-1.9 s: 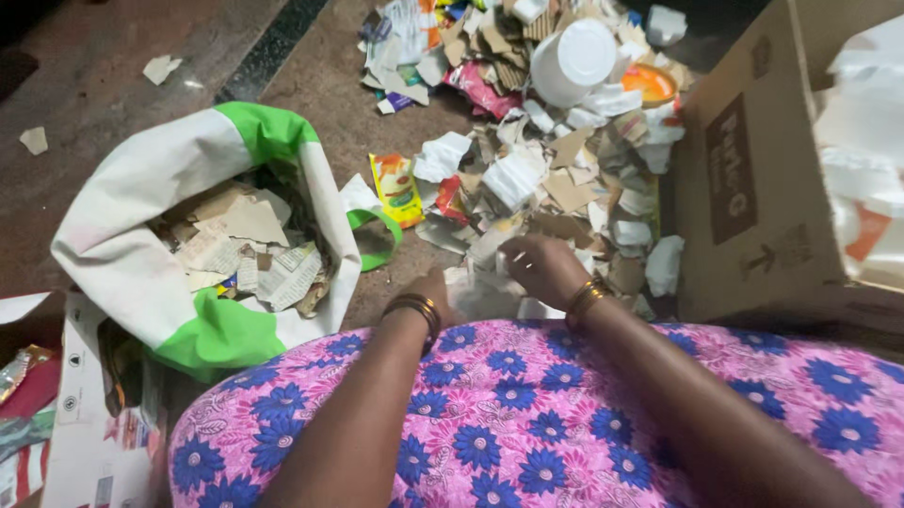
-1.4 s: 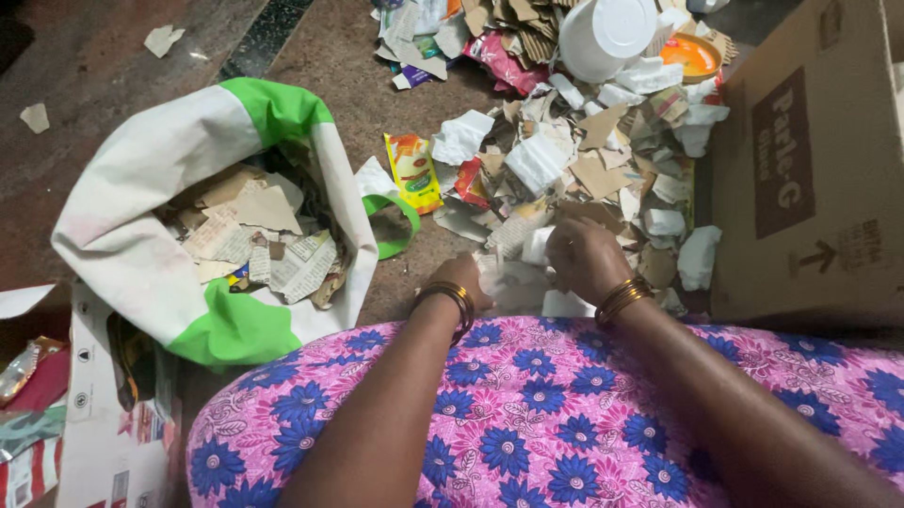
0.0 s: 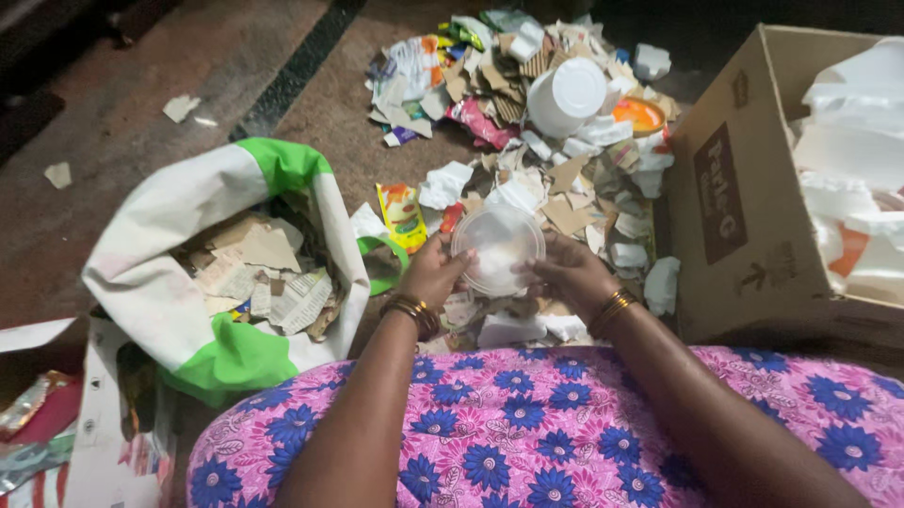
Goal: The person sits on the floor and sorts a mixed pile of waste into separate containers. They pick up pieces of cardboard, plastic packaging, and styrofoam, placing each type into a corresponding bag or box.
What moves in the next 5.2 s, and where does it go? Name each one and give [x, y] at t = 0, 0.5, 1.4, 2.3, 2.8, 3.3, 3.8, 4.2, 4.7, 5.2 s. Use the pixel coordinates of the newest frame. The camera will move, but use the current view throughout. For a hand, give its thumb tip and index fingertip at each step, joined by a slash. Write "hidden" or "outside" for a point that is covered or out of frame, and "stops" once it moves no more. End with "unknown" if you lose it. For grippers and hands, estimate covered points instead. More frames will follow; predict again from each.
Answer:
clear round plastic lid: [499, 251] [547, 221] hidden hidden hidden hidden hidden hidden hidden hidden
small white styrofoam block: hidden hidden hidden [490, 248] [490, 248] [489, 242] [485, 257] [487, 269] [458, 238] [491, 237]
left hand: [472, 254]/[467, 242] [522, 249]/[501, 216] [630, 233]/[628, 212] [488, 295]/[480, 272] [496, 291]/[463, 243] [496, 298]/[473, 242] [496, 307]/[459, 260] [474, 292]/[465, 250] [453, 246]/[443, 223] [475, 253]/[478, 211]
right hand: [534, 262]/[526, 247] [588, 237]/[597, 199] [895, 176]/outside [531, 297]/[516, 277] [552, 267]/[549, 256] [522, 260]/[510, 244] [505, 274]/[493, 235] [501, 290]/[487, 248] [511, 265]/[515, 222] [506, 266]/[506, 219]

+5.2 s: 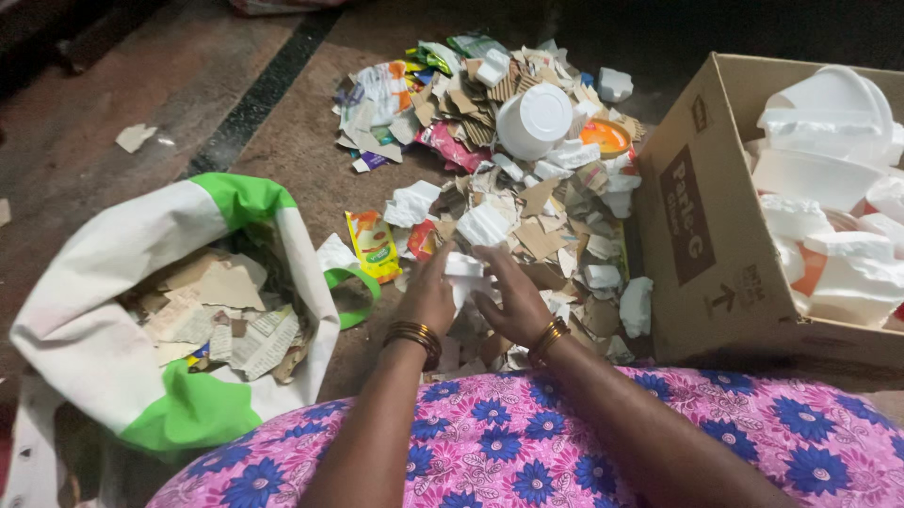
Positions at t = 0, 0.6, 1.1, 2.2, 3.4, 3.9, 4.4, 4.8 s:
ridged white styrofoam slab: [484, 224] [484, 224] [484, 224] [484, 224] [484, 224] [484, 224] [472, 232] [456, 259]
small white styrofoam block: [462, 267] [489, 314] [494, 323] [494, 323] [486, 298] [481, 306] [451, 286] [437, 283]
white styrofoam chunk: [475, 289] [520, 290] outside stops
left hand: [445, 284]/[447, 241] [498, 340]/[487, 281] [430, 355]/[423, 337] [461, 374]/[454, 353] [484, 307]/[479, 266] [466, 299]/[464, 269] [459, 296]/[450, 263] [450, 291]/[428, 254]
right hand: [477, 298]/[475, 251] [525, 317]/[537, 271] outside outside [508, 284]/[496, 264] [496, 249]/[504, 211] [484, 260]/[480, 240] [468, 272]/[479, 269]

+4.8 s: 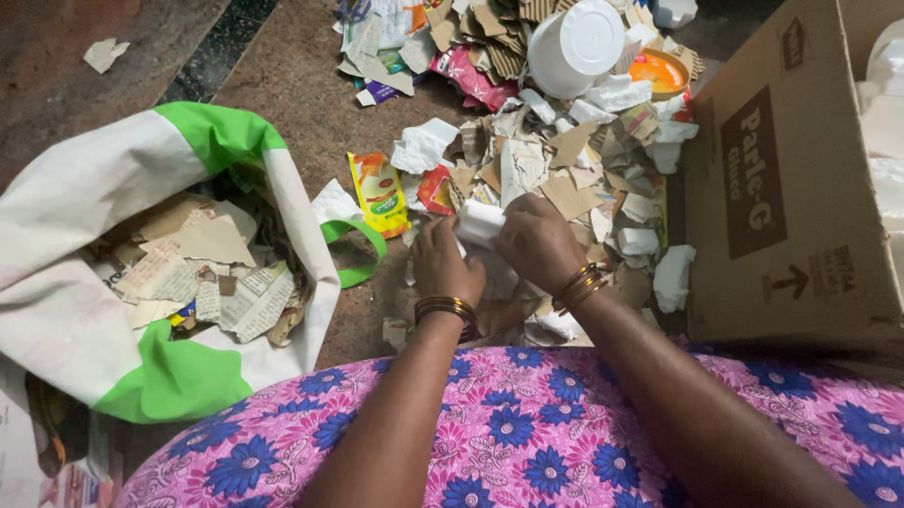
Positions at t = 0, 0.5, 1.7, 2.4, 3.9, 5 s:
ridged white styrofoam slab: [482, 223] [490, 223] outside outside hidden hidden
small white styrofoam block: [460, 250] hidden [486, 287] hidden [511, 260] outside
left hand: [473, 257]/[451, 217] [480, 247]/[460, 201] outside [572, 239]/[568, 200] [510, 280]/[504, 225] outside
right hand: [496, 240]/[508, 237] [508, 223]/[525, 199] outside [728, 228]/[732, 205] [520, 281]/[524, 231] outside

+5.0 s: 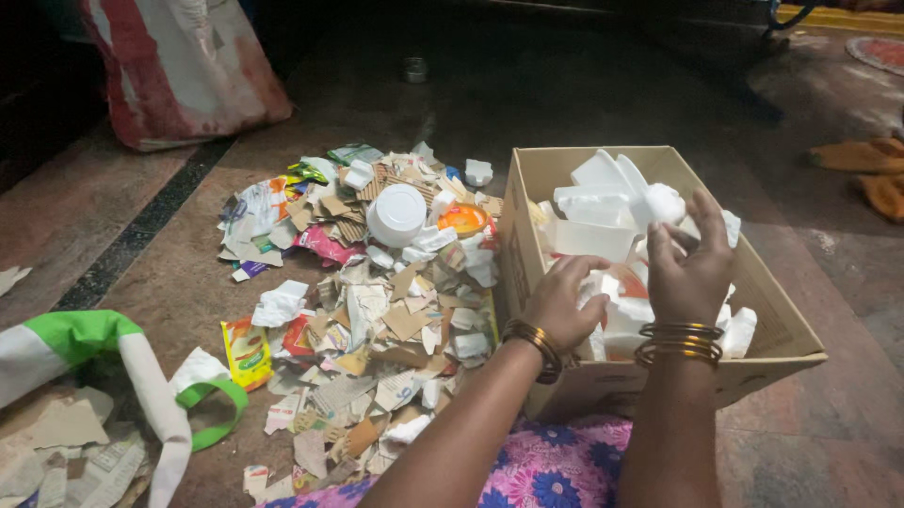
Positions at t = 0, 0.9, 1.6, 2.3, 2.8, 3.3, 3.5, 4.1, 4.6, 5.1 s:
bunch of torn newspaper scraps: [339, 399] [339, 399] [343, 382] [364, 380] [359, 367] [308, 357] [231, 365] [66, 410] [76, 438] [76, 438]
left hand: [606, 294]/[608, 259] [347, 426]/[339, 394] [333, 417]/[330, 387] [351, 408]/[343, 359] [346, 369]/[339, 361] [302, 379]/[287, 351] [223, 378]/[221, 361] [25, 433]/outside [287, 391]/[277, 367] [323, 447]/[293, 387]
right hand: [658, 224]/[698, 188] [374, 416]/[366, 393] [379, 416]/[367, 421] [399, 399]/[383, 352] [387, 354]/[382, 345] [400, 351]/[400, 338] [375, 366]/[370, 355] [184, 389]/[184, 360] [408, 367]/[402, 354] [379, 391]/[376, 373]

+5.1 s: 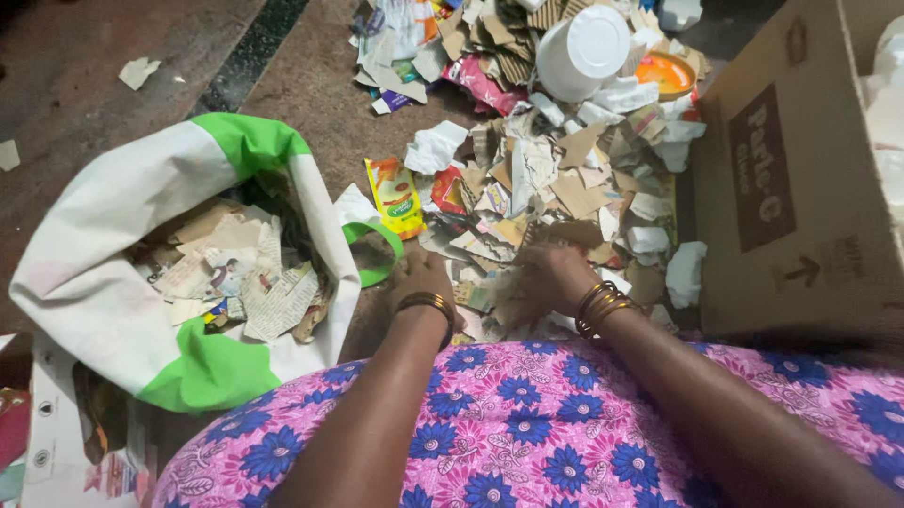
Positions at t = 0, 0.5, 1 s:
left hand: [461, 326]/[430, 258] [452, 288]/[450, 281] [462, 291]/[457, 282]
right hand: [521, 281]/[518, 262] [499, 293]/[505, 278] [484, 296]/[487, 277]

